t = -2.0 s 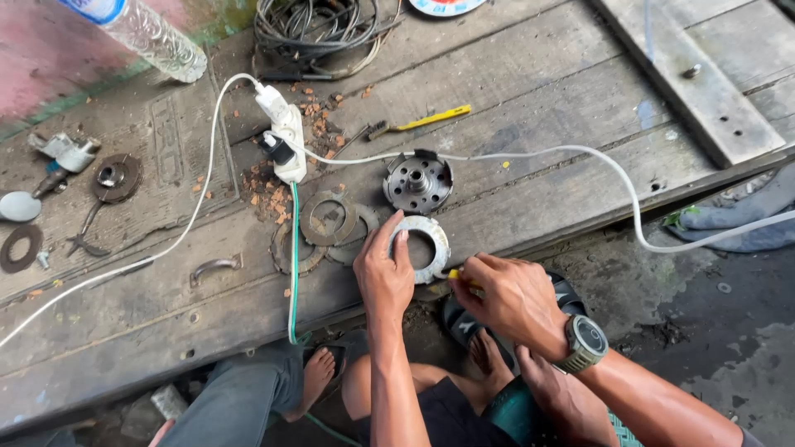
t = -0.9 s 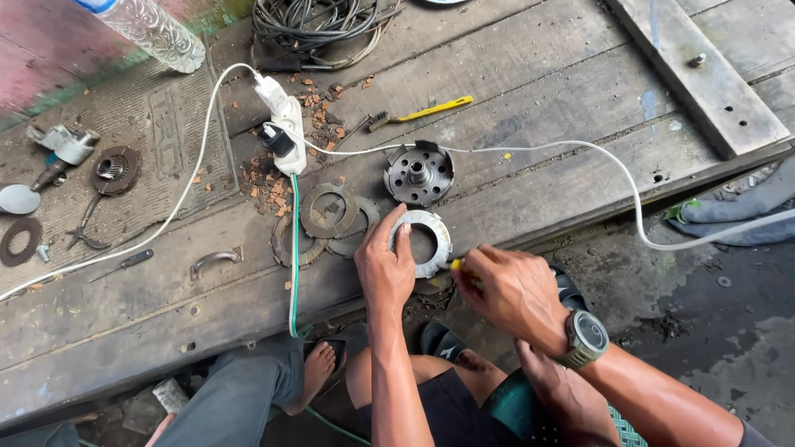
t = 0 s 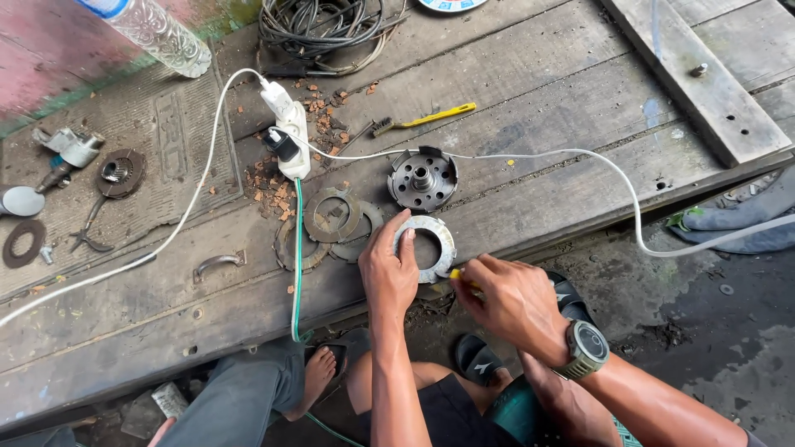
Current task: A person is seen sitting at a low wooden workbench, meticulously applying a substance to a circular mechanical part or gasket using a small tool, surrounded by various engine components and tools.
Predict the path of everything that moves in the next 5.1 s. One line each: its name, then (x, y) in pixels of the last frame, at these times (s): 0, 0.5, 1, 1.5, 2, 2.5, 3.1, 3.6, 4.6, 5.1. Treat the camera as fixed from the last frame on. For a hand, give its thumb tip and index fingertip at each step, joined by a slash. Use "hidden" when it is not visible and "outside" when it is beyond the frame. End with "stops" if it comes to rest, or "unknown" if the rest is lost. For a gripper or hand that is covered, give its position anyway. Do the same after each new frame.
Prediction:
left hand: (408, 229)/(409, 209) (407, 229)/(408, 207) (409, 229)/(409, 209) (409, 229)/(409, 211) (410, 227)/(410, 209) (409, 230)/(409, 210) (408, 229)/(409, 209) (411, 230)/(412, 212) (412, 232)/(418, 213) (415, 235)/(424, 219)
right hand: (458, 290)/(469, 284) (455, 290)/(471, 283) (462, 280)/(471, 277) (460, 292)/(469, 287) (462, 286)/(476, 287) (473, 276)/(484, 278) (473, 281)/(483, 280) (467, 290)/(482, 292) (470, 287)/(478, 283) (469, 291)/(477, 290)

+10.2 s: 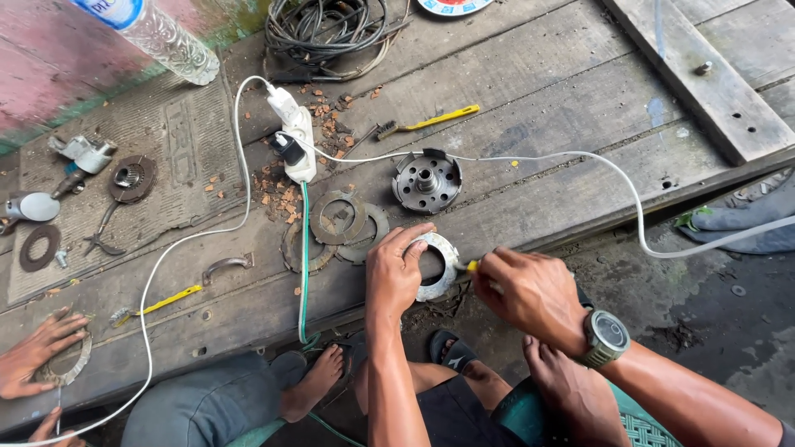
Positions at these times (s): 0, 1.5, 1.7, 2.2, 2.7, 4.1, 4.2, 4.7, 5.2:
left hand: (424, 240)/(436, 224) (425, 239)/(437, 223) (412, 247)/(417, 213) (410, 237)/(408, 217) (410, 234)/(414, 216) stops

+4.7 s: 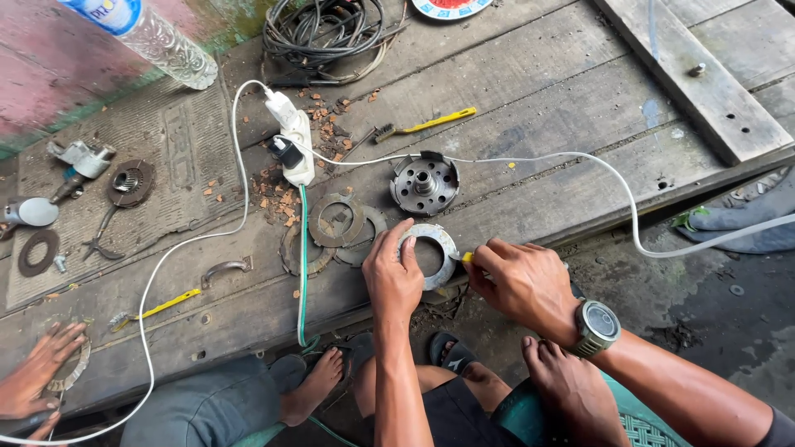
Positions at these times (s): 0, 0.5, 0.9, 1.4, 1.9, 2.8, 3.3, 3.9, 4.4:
left hand: (409, 237)/(412, 220) (410, 236)/(413, 219) (410, 235)/(413, 218) (409, 237)/(412, 220) (409, 236)/(412, 219) (408, 236)/(411, 220) (411, 238)/(415, 220) (414, 245)/(423, 222) (415, 246)/(429, 226)

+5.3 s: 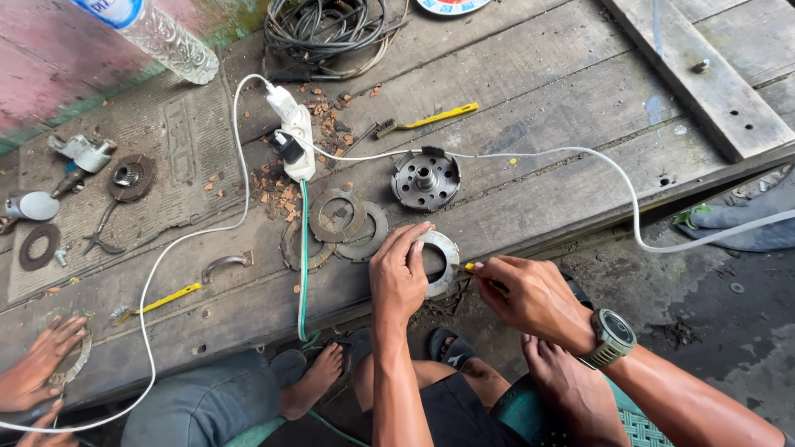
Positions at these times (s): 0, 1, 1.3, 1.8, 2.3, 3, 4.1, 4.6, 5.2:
yellow utility knife: (494, 276) (496, 270) (498, 269) (496, 269) (503, 238) (507, 232) (508, 250) (507, 253) (510, 258)
right hand: (477, 284)/(484, 284) (479, 279)/(486, 273) (480, 277)/(486, 273) (479, 282)/(487, 275) (472, 244)/(479, 241) (468, 244)/(477, 238) (465, 263)/(475, 261) (465, 263)/(473, 263) (466, 270)/(476, 269)

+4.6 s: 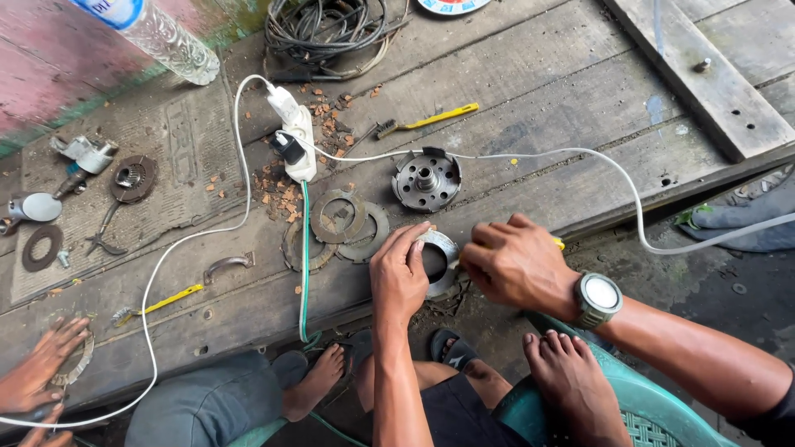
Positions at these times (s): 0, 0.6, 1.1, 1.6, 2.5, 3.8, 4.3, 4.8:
yellow utility knife: (509, 253) (512, 257) (508, 256) (507, 249) (509, 251) (505, 269) stops
right hand: (468, 263)/(475, 263) (468, 269)/(478, 269) (466, 268)/(479, 267) (464, 262)/(474, 260) (464, 264)/(477, 262) (461, 282)/(472, 281) stops

